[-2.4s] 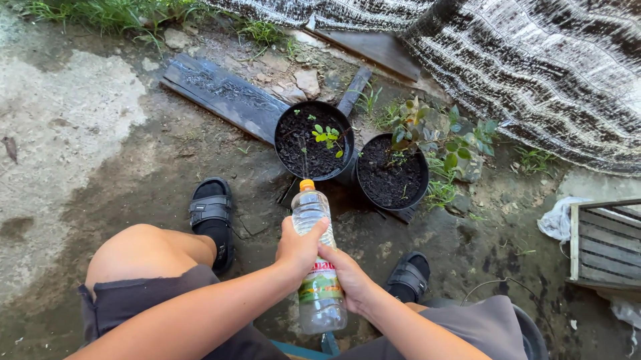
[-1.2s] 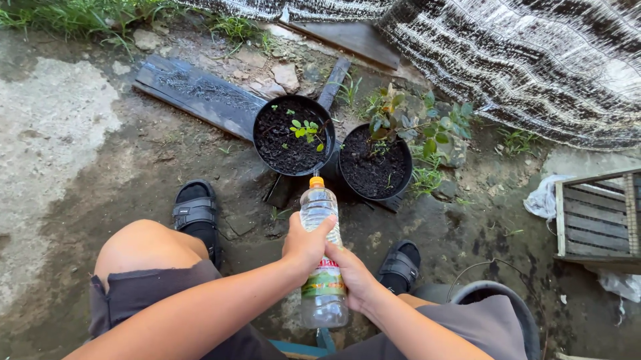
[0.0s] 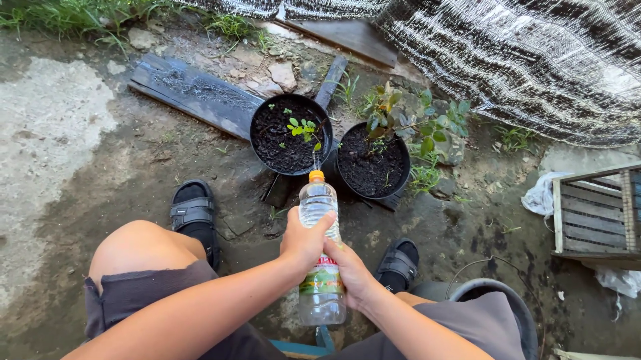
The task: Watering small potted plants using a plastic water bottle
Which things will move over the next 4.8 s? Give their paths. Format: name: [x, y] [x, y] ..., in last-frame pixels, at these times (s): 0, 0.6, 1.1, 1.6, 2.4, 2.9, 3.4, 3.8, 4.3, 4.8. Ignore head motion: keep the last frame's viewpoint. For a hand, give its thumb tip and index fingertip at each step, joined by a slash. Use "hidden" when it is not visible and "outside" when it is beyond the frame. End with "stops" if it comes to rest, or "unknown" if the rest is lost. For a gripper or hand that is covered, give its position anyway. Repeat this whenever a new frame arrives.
clear plastic bottle with orange cap: [319, 251] [310, 249] [309, 249] [318, 247] [312, 246] [306, 247] [314, 247] [319, 248] [310, 247] [307, 245]
left hand: [330, 217]/[313, 216] [318, 214]/[302, 213] [317, 213]/[301, 212] [330, 211]/[312, 213] [323, 211]/[305, 210] [315, 212]/[298, 209] [324, 212]/[307, 211] [331, 214]/[313, 213] [319, 212]/[302, 209] [314, 211]/[297, 209]
right hand: [321, 239]/[309, 239] [311, 236]/[301, 241] [311, 236]/[300, 240] [321, 234]/[307, 236] [315, 235]/[304, 236] [309, 234]/[298, 237] [317, 234]/[306, 237] [322, 235]/[310, 237] [313, 235]/[304, 240] [308, 234]/[299, 235]

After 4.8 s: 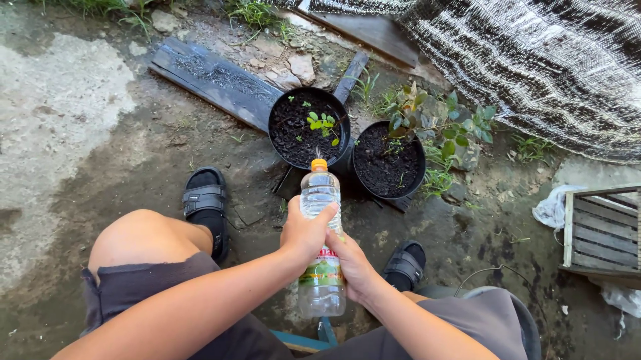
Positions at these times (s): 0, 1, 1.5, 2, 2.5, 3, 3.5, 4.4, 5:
clear plastic bottle with orange cap: [322, 241] [331, 243] [320, 241] [326, 241] [334, 248] stops
left hand: [332, 208]/[314, 204] [344, 210]/[326, 206] [333, 208]/[313, 204] [338, 208]/[319, 204] [347, 213]/[329, 212] stops
right hand: [324, 230]/[313, 230] [335, 231]/[322, 229] [325, 230]/[315, 229] [331, 229]/[318, 226] [339, 232]/[321, 237] stops

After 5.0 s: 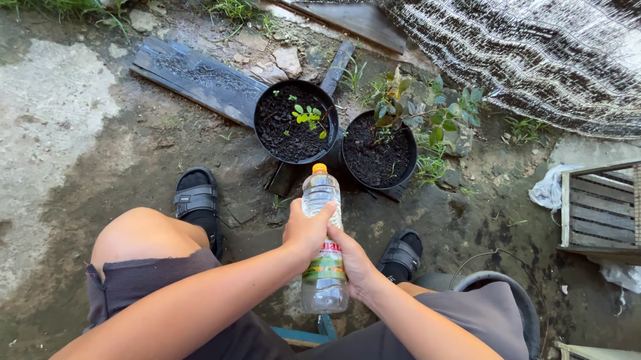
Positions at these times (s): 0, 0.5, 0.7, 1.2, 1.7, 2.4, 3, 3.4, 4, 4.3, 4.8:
clear plastic bottle with orange cap: [322, 242] [322, 242] [322, 243] [322, 243] [324, 244] [331, 243] [320, 240] [310, 238] [296, 239] [295, 239] [317, 230]
left hand: [332, 206]/[315, 206] [331, 206]/[314, 207] [331, 206]/[314, 207] [330, 206]/[315, 208] [330, 208]/[316, 210] [340, 207]/[325, 210] [326, 205]/[310, 205] [314, 204]/[298, 202] [295, 203]/[281, 203] [297, 200]/[266, 199] [326, 195]/[298, 186]
right hand: [327, 223]/[308, 229] [326, 224]/[308, 232] [327, 224]/[309, 232] [326, 224]/[308, 233] [325, 225]/[310, 232] [334, 224]/[316, 228] [322, 223]/[306, 227] [311, 223]/[300, 225] [295, 225]/[288, 226] [289, 223]/[287, 229] [318, 217]/[310, 217]

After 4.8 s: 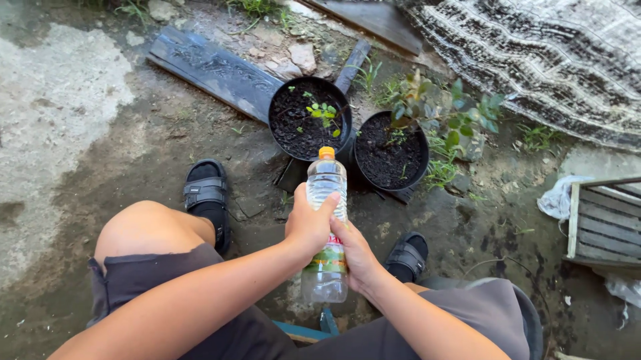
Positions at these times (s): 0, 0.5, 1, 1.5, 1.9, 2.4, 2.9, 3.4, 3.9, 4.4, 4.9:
clear plastic bottle with orange cap: [327, 229] [402, 205] [503, 203] [601, 255] [496, 223] [429, 203] [413, 200] [375, 252] [370, 253] [367, 245] [365, 250]
left hand: [339, 195]/[309, 184] [412, 207]/[400, 152] [446, 276]/[436, 185] [521, 313]/[505, 221] [481, 269]/[490, 185] [410, 216]/[418, 183] [417, 205]/[411, 184] [405, 224]/[390, 237] [393, 218]/[386, 236] [385, 209]/[380, 227] [381, 209]/[380, 228]
right hand: [329, 216]/[320, 216] [386, 220]/[388, 190] [522, 275]/[500, 184] [569, 326]/[519, 216] [486, 280]/[483, 204] [443, 265]/[423, 203] [407, 230]/[395, 200] [386, 237]/[363, 232] [384, 231]/[360, 229] [378, 223]/[358, 228] [375, 225]/[355, 230]

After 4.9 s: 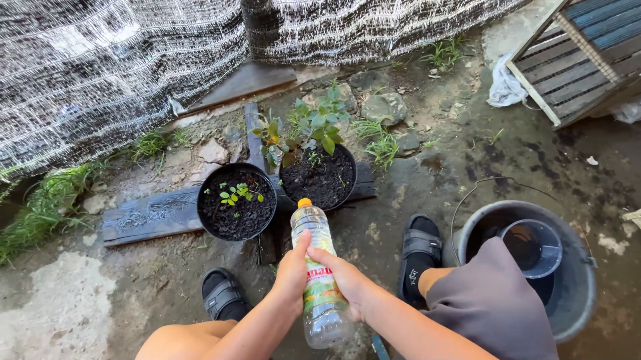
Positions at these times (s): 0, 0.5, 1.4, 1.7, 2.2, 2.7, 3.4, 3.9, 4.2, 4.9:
left hand: [308, 233]/[324, 246] [304, 236]/[319, 247] [307, 233]/[322, 246] [307, 233]/[322, 246] [311, 232]/[324, 247] [323, 233]/[332, 248] [324, 233]/[328, 246] [327, 234]/[329, 246] stops
right hand: [308, 252]/[299, 266] [305, 254]/[297, 268] [307, 251]/[298, 265] [308, 250]/[298, 265] [310, 250]/[300, 262] [319, 251]/[306, 260] [321, 250]/[304, 259] [322, 250]/[305, 258] stops

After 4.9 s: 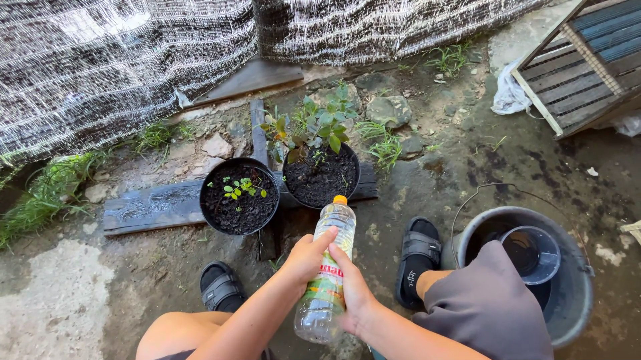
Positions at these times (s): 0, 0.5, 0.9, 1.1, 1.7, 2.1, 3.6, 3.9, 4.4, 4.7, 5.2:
clear plastic bottle with orange cap: [327, 271] [328, 271] [328, 271] [328, 271] [326, 270] [321, 267] [312, 280] [310, 281] [308, 280] [311, 278] [322, 266]
left hand: [335, 231]/[333, 244] [336, 231]/[333, 244] [335, 232]/[333, 244] [336, 231]/[333, 245] [331, 230]/[330, 242] [320, 227]/[321, 242] [304, 241]/[309, 255] [300, 242]/[306, 254] [295, 242]/[302, 252] [300, 238]/[306, 251] [314, 226]/[317, 240]
right hand: [329, 245]/[308, 253] [330, 245]/[309, 252] [330, 246]/[309, 253] [331, 246]/[309, 254] [327, 244]/[308, 253] [317, 243]/[302, 254] [305, 256]/[294, 269] [302, 258]/[291, 271] [298, 257]/[289, 272] [304, 254]/[293, 267] [315, 242]/[303, 255]

